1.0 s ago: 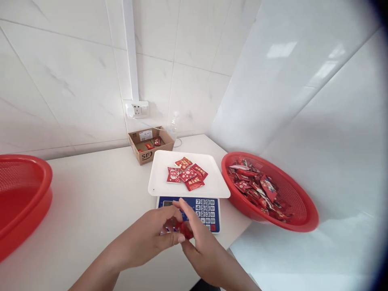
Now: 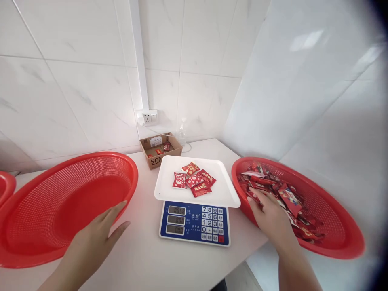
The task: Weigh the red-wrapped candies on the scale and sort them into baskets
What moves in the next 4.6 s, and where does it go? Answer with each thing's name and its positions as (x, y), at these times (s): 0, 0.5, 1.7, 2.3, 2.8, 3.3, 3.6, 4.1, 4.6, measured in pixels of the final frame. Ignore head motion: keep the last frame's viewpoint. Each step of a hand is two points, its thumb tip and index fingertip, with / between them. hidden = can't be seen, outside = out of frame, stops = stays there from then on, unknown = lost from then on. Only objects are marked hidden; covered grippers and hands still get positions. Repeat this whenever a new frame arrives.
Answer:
red packet with white cartoon print: (180, 180) (181, 181) (73, 226) (73, 226) (73, 226) (73, 226) (73, 226) hidden hidden
red and gold candy packet: (191, 168) (191, 168) (191, 168) (156, 176) (124, 184) stops
red floral candy packet: (194, 180) (194, 180) (194, 180) (194, 180) (197, 179) (153, 184) (115, 189) stops
red candy packet with gold lettering: (201, 189) (201, 189) (201, 189) (201, 189) (201, 189) (201, 189) (202, 189) (172, 171) hidden
left hand: (122, 219)/(124, 203) (184, 193)/(184, 172) (194, 170)/(193, 164) (157, 172)/(161, 164) (196, 181)/(195, 174) unknown

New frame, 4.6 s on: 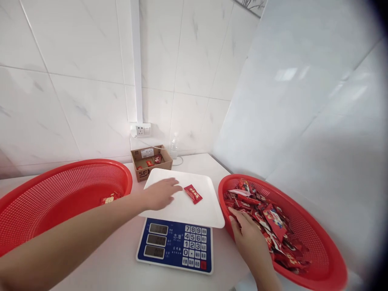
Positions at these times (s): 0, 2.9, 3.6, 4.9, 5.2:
red, orange and white snack packet: hidden (241, 191) (183, 191) (170, 187) (170, 187)
right hand: (233, 217)/(229, 209) (256, 193)/(251, 194) (188, 206)/(188, 191) (259, 218)/(254, 211) (265, 208)/(261, 205)

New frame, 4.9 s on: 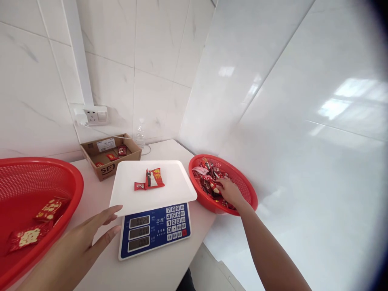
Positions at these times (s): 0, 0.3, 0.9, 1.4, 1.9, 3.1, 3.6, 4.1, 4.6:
red packet with pale yellow stripes: (215, 187) (215, 183) (147, 225) (100, 213) (77, 214) (69, 217) (71, 214) stops
red candy packet with pale lettering: hidden hidden (166, 218) (157, 204) (146, 198) stops
slim red and white candy packet: hidden hidden hidden hidden (175, 184) hidden (170, 192) stops
red packet with white dots: hidden hidden hidden hidden hidden hidden hidden (209, 177) (196, 170)
left hand: (115, 224)/(117, 207) (115, 225)/(117, 207) (145, 239)/(142, 202) (106, 209)/(110, 208) (73, 205)/(92, 201) (58, 208)/(91, 201) (50, 206)/(88, 198) unknown
right hand: (218, 185)/(214, 181) (222, 177)/(219, 175) (161, 216)/(158, 213) (158, 198)/(159, 194) (170, 186)/(169, 171) (146, 207)/(143, 198) (205, 185)/(204, 176) (207, 177)/(208, 181) (195, 169)/(201, 176)

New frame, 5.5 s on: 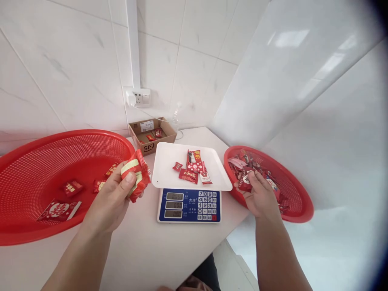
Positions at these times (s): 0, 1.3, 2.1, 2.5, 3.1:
red packet with pale yellow stripes: (135, 173) (132, 174) (132, 175) (131, 176) (147, 183)
dark red packet with white circle: (246, 181) (210, 167) stops
left hand: (136, 169)/(141, 172) (127, 165)/(141, 161) (129, 164)/(143, 162) (126, 165)/(140, 163) (152, 183)/(154, 173)
right hand: (248, 170)/(245, 171) (216, 174)/(213, 168) (205, 180)/(201, 179) (199, 178)/(196, 172) (216, 189)/(210, 181)

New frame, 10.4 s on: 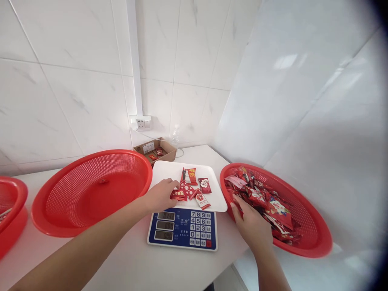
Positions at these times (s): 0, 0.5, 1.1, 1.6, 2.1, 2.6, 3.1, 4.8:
red, orange and white snack packet: (189, 176) (189, 176) (189, 176) (189, 176) (188, 168) (144, 176) (90, 209) (90, 209)
red candy packet with pale lettering: (179, 194) (121, 186) stops
slim red and white candy packet: (202, 200) (202, 200) (202, 200) (190, 194) (62, 208) stops
red packet with white dots: (189, 191) (190, 192) (140, 178) (70, 202) stops
dark red packet with white circle: (205, 185) (205, 185) (205, 185) (205, 185) (205, 185) (205, 185) (198, 181) (124, 195)
left hand: (175, 198)/(179, 189) (177, 192)/(188, 185) (142, 179)/(144, 174) (142, 208)/(146, 197) (139, 213)/(146, 199) (137, 215)/(145, 202) (129, 212)/(142, 201) unknown
right hand: (235, 203)/(234, 196) (235, 203)/(233, 196) (234, 203)/(234, 195) (194, 198)/(189, 191) (168, 175)/(174, 163) (152, 166)/(151, 154) (197, 183)/(192, 178) (117, 212)/(115, 187)

